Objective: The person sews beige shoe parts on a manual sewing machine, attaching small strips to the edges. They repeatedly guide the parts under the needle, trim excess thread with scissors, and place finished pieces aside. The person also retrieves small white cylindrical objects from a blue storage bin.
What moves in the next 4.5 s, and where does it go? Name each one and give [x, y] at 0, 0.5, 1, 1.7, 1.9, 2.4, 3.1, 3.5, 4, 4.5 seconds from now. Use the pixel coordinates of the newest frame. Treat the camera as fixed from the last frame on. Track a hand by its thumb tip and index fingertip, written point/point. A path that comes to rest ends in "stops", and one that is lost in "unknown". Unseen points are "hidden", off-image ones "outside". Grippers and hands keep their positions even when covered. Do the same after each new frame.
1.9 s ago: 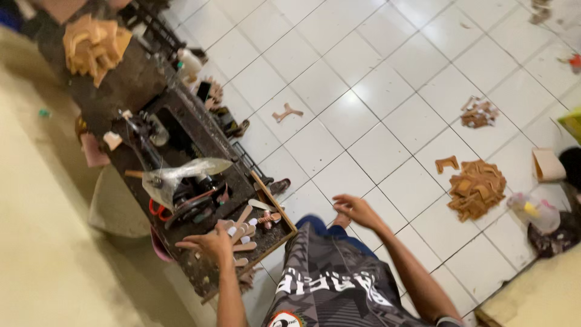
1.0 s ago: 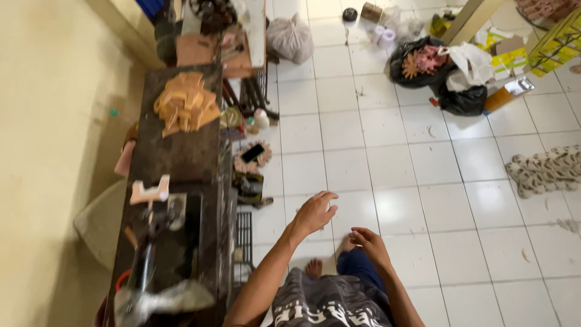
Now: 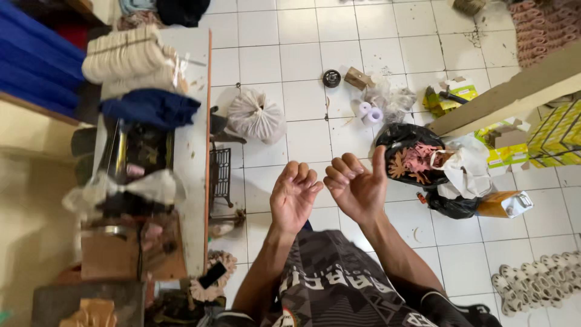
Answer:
left hand: [298, 186]/[290, 183] outside outside outside outside outside outside outside outside outside
right hand: [384, 147]/[363, 176] outside outside outside outside outside outside outside outside outside

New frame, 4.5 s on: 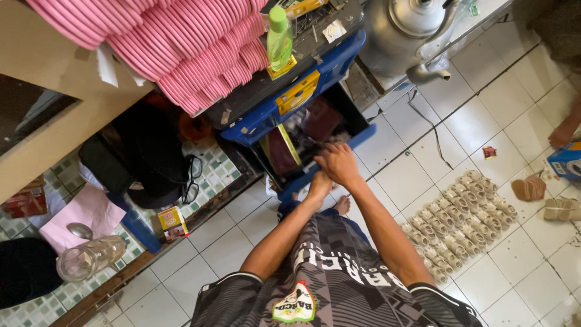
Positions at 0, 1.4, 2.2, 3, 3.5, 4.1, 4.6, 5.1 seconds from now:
small white thread spool: hidden hidden hidden hidden hidden [298, 155] [308, 153] [349, 149]
clear plastic bag: [318, 145] [338, 146] [328, 153] [328, 152] [328, 150] [339, 145] [339, 145] [327, 155]
left hand: [340, 163]/[343, 170] [339, 157]/[336, 155] [315, 108]/[319, 90] [323, 128]/[326, 110] [312, 137]/[311, 119] [298, 158]/[301, 151] [299, 158]/[302, 161] [312, 167]/[321, 160]
right hand: [313, 157]/[319, 151] [325, 164]/[345, 131] [315, 161]/[321, 143] [333, 139]/[341, 120] [347, 143]/[347, 128] [300, 163]/[302, 151] [306, 157]/[309, 146] [339, 138]/[337, 145]

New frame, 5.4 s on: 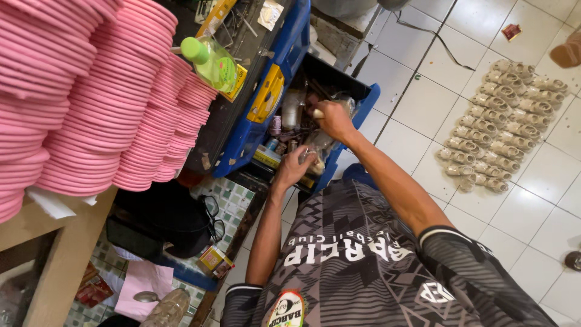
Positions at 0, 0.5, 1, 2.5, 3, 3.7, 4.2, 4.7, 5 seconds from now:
blue plastic drawer: [316, 125] [316, 125] [312, 129] [402, 159] hidden hidden hidden hidden hidden
small white thread spool: [319, 114] [325, 106] [333, 98] [494, 227] outside outside outside outside outside
small white thread spool: hidden hidden [313, 108] [489, 211] outside outside outside outside outside
left hand: [319, 153]/[315, 145] [317, 146]/[312, 140] [348, 158]/[334, 122] [496, 216]/[503, 206] outside outside outside outside outside
right hand: [314, 117]/[305, 105] [305, 113]/[296, 100] [315, 103]/[303, 90] [481, 224]/[481, 197] outside outside outside outside outside

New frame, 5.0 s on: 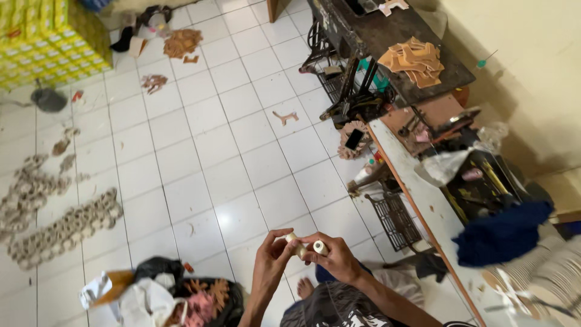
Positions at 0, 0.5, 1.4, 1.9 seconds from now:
small white thread spool: [320, 247] [272, 141] [288, 56] [288, 79]
small white thread spool: [296, 243] [252, 140] [271, 50] [279, 76]
left hand: [294, 242]/[291, 234] [252, 140]/[252, 141] [271, 44]/[270, 46] [280, 71]/[279, 72]
right hand: [303, 257]/[299, 241] [262, 148]/[257, 140] [280, 57]/[278, 54] [282, 80]/[281, 77]

